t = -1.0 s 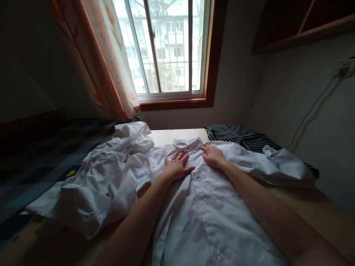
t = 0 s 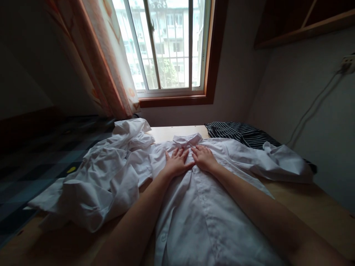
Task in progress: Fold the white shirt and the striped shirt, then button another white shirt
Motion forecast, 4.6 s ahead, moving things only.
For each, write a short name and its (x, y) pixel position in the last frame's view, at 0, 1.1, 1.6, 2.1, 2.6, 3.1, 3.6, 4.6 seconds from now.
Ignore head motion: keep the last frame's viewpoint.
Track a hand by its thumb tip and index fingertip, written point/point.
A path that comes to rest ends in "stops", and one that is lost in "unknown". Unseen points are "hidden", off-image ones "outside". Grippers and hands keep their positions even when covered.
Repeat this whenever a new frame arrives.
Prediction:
left hand: (196, 163)/(189, 151) (188, 152)/(190, 148) (187, 151)/(187, 145) (178, 152)/(175, 145) (175, 147)/(173, 143) (178, 145)/(173, 139) (175, 145)/(169, 138) (194, 162)/(191, 153)
right hand: (193, 153)/(192, 148) (193, 154)/(191, 149) (191, 155)/(190, 150) (191, 155)/(190, 149) (191, 155)/(191, 149) (191, 155)/(191, 149) (190, 154)/(190, 148) (201, 143)/(201, 139)

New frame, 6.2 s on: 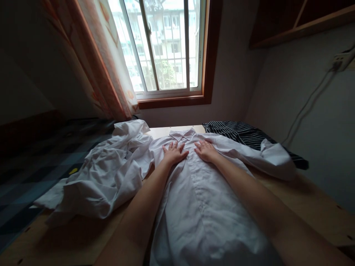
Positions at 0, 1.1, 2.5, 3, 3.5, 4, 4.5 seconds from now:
left hand: (189, 152)/(184, 144) (183, 160)/(185, 159) (188, 156)/(188, 156) stops
right hand: (194, 149)/(195, 143) (186, 159)/(189, 155) (189, 156)/(189, 157) (188, 156)/(188, 158) stops

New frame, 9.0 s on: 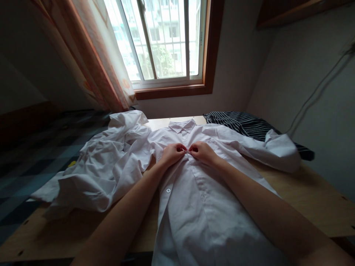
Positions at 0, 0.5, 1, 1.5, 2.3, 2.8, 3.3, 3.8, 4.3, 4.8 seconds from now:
left hand: (184, 152)/(186, 151) (186, 150)/(186, 151) (187, 152)/(186, 152) (186, 149)/(185, 151) (184, 148)/(184, 150) (184, 151)/(185, 150) (183, 150)/(184, 147) (186, 152)/(186, 145) (189, 154)/(183, 145) (188, 158)/(180, 145)
right hand: (191, 152)/(188, 152) (191, 152)/(189, 153) (191, 153)/(189, 155) (189, 152)/(188, 153) (187, 149)/(188, 150) (187, 150)/(187, 151) (190, 148)/(190, 149) (188, 151)/(185, 145) (189, 150)/(196, 142) (193, 145)/(196, 142)

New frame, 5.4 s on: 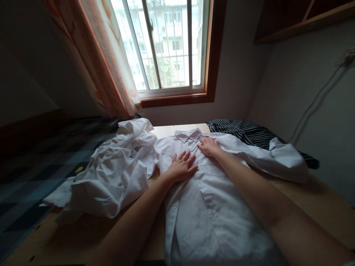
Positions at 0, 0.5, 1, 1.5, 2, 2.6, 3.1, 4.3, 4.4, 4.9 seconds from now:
left hand: (198, 167)/(195, 156) (199, 169)/(196, 157) (199, 168)/(196, 156) (152, 143)/(147, 141) (148, 139)/(148, 139) (147, 141)/(148, 142) (179, 137)/(179, 131) (186, 147)/(183, 142) stops
right hand: (197, 144)/(200, 139) (198, 139)/(202, 134) (206, 133)/(207, 129) (223, 132)/(230, 132) (229, 129)/(231, 131) (234, 132)/(237, 131) (212, 129)/(212, 125) (200, 134)/(205, 137) (200, 135)/(202, 135) (199, 134)/(198, 131)

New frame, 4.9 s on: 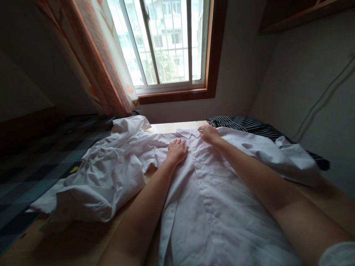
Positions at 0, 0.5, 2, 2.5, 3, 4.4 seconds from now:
left hand: (187, 147)/(185, 141) (186, 144)/(184, 140) (190, 146)/(187, 141) (181, 146)/(177, 141) (179, 147)/(176, 142) (181, 146)/(181, 141)
right hand: (199, 133)/(197, 129) (193, 141)/(195, 134) (193, 148)/(195, 142) (209, 145)/(212, 139) (199, 139)/(202, 135) (200, 153)/(200, 146)

